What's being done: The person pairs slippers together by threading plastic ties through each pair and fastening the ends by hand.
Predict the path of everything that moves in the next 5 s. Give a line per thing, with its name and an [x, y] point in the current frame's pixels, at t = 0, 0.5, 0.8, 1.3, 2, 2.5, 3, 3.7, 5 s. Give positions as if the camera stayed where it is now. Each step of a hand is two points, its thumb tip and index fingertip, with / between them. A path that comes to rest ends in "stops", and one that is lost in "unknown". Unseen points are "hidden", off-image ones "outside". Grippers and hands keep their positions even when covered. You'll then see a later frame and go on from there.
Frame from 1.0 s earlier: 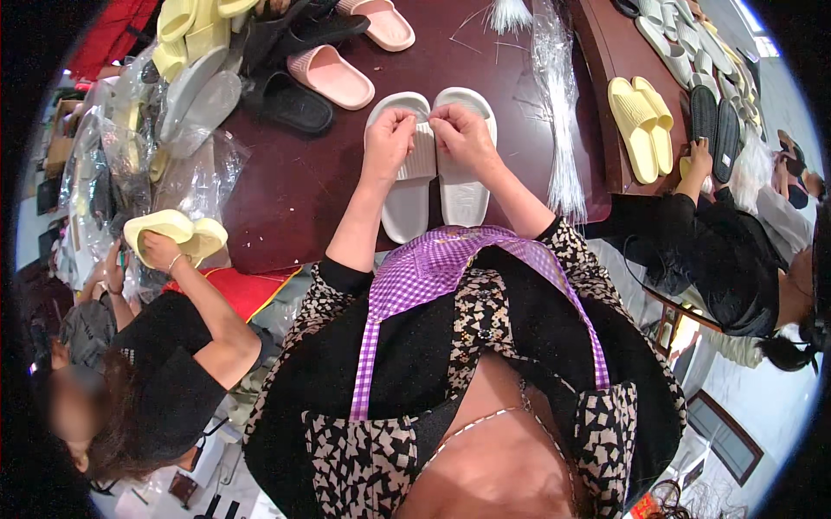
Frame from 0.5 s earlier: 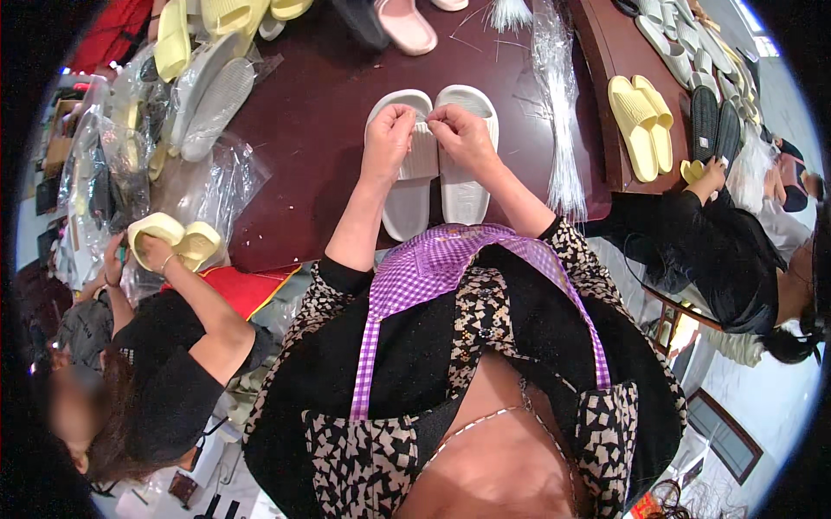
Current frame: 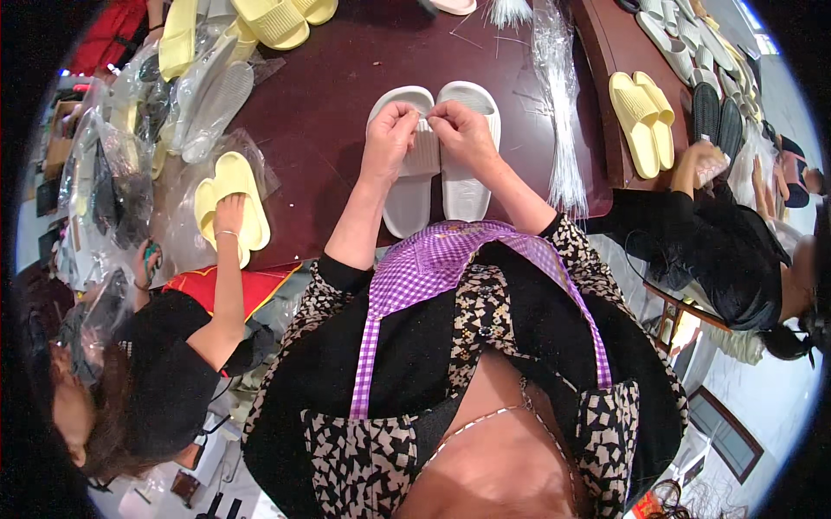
pair of light grey slippers: [434, 161] [434, 161] [434, 161] [445, 159] [453, 152] [464, 144] [505, 126] [626, 145] [647, 97]
pair of yellow slippers: [231, 205] [231, 205] [231, 205] [231, 205] [357, 102] [366, 111] [367, 113] [363, 115] [381, 120]
left hand: [414, 112]/[418, 114] [430, 118]/[432, 118] [428, 119]/[432, 118] [407, 153]/[401, 133] [354, 128]/[337, 115] [369, 107]/[359, 112] [369, 105]/[355, 111] [367, 110]/[352, 115] [380, 114]/[370, 123]
right hand: [432, 120]/[431, 117] [443, 121]/[441, 116] [440, 120]/[439, 116] [472, 133]/[467, 122] [451, 166]/[448, 151] [463, 154]/[465, 151] [519, 128]/[517, 124] [628, 157]/[627, 156] [538, 137]/[532, 127]

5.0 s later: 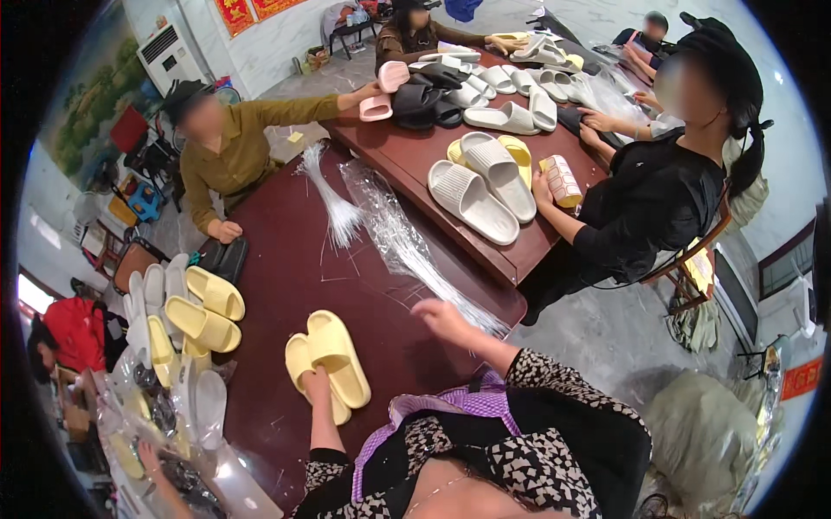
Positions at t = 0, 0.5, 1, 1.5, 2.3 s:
pair of yellow slippers: [327, 365] [382, 350] [391, 344] [422, 352] [497, 260]
left hand: [321, 365]/[320, 373] [384, 348]/[380, 356] [398, 355]/[395, 353] [369, 381]/[362, 316] [233, 360]/[230, 233]
right hand: [424, 314]/[414, 311] [397, 355]/[398, 349] [398, 351]/[405, 346] [410, 334]/[412, 328] [511, 253]/[513, 248]

